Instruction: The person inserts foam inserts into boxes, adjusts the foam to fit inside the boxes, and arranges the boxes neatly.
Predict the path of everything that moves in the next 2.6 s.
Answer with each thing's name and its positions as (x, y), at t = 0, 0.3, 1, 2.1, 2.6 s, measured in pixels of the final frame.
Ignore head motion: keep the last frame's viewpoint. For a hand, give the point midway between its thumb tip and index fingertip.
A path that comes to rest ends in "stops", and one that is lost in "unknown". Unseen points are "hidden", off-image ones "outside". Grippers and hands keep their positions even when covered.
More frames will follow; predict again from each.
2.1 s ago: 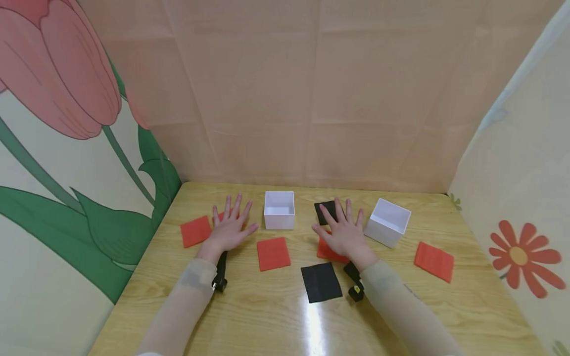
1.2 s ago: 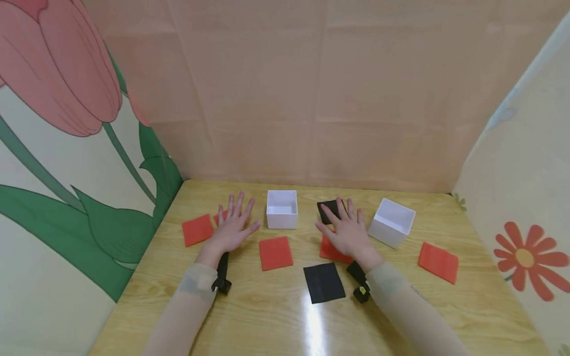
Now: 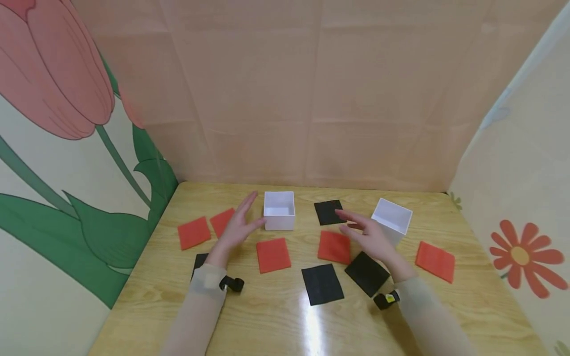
right hand: (349, 220) (357, 226) (365, 256) (375, 276) (377, 275)

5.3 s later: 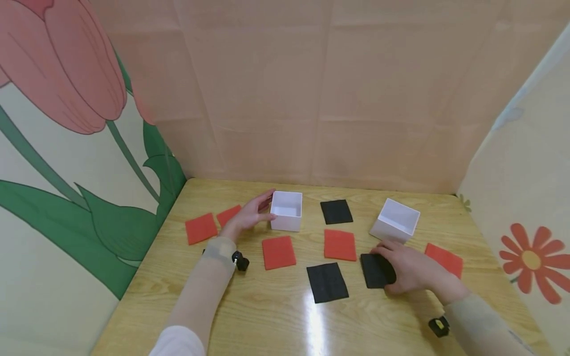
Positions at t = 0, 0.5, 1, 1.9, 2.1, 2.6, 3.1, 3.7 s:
black square foam insert: (379, 271) (379, 267) (378, 271) (379, 267) (379, 268) (379, 271) (379, 268) (372, 257)
right hand: (388, 272) (387, 269) (388, 273) (388, 271) (386, 271) (386, 273) (388, 272) (377, 259)

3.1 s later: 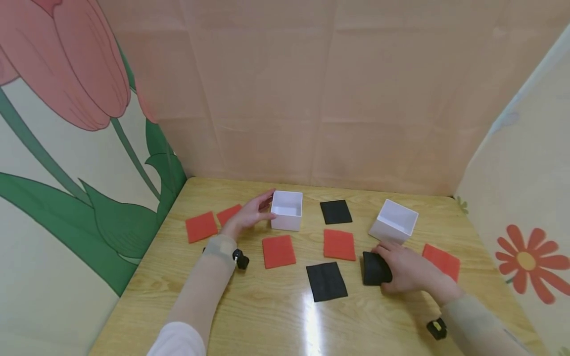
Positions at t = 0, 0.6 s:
black square foam insert: (378, 268) (371, 257)
right hand: (387, 271) (375, 258)

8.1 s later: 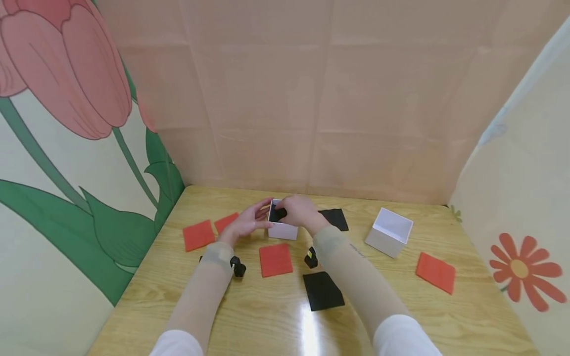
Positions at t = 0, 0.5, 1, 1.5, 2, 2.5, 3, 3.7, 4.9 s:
black square foam insert: (323, 291) (323, 291) (323, 291) (323, 291) (323, 291) (323, 290) (323, 291) (322, 284) (313, 242)
right hand: (288, 216) (288, 212) (314, 229) (332, 271) (332, 285) (330, 291) (329, 292) (328, 284) (319, 243)

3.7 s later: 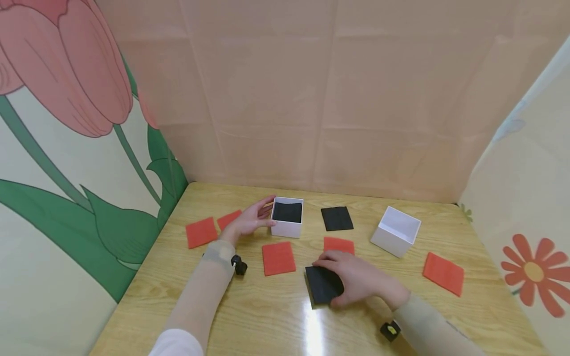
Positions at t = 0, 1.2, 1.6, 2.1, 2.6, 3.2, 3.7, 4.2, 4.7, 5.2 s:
black square foam insert: (325, 285) (316, 242) (311, 231) (301, 221) (293, 211) (287, 209) stops
right hand: (331, 284) (323, 243) (318, 232) (308, 223) (300, 213) stops

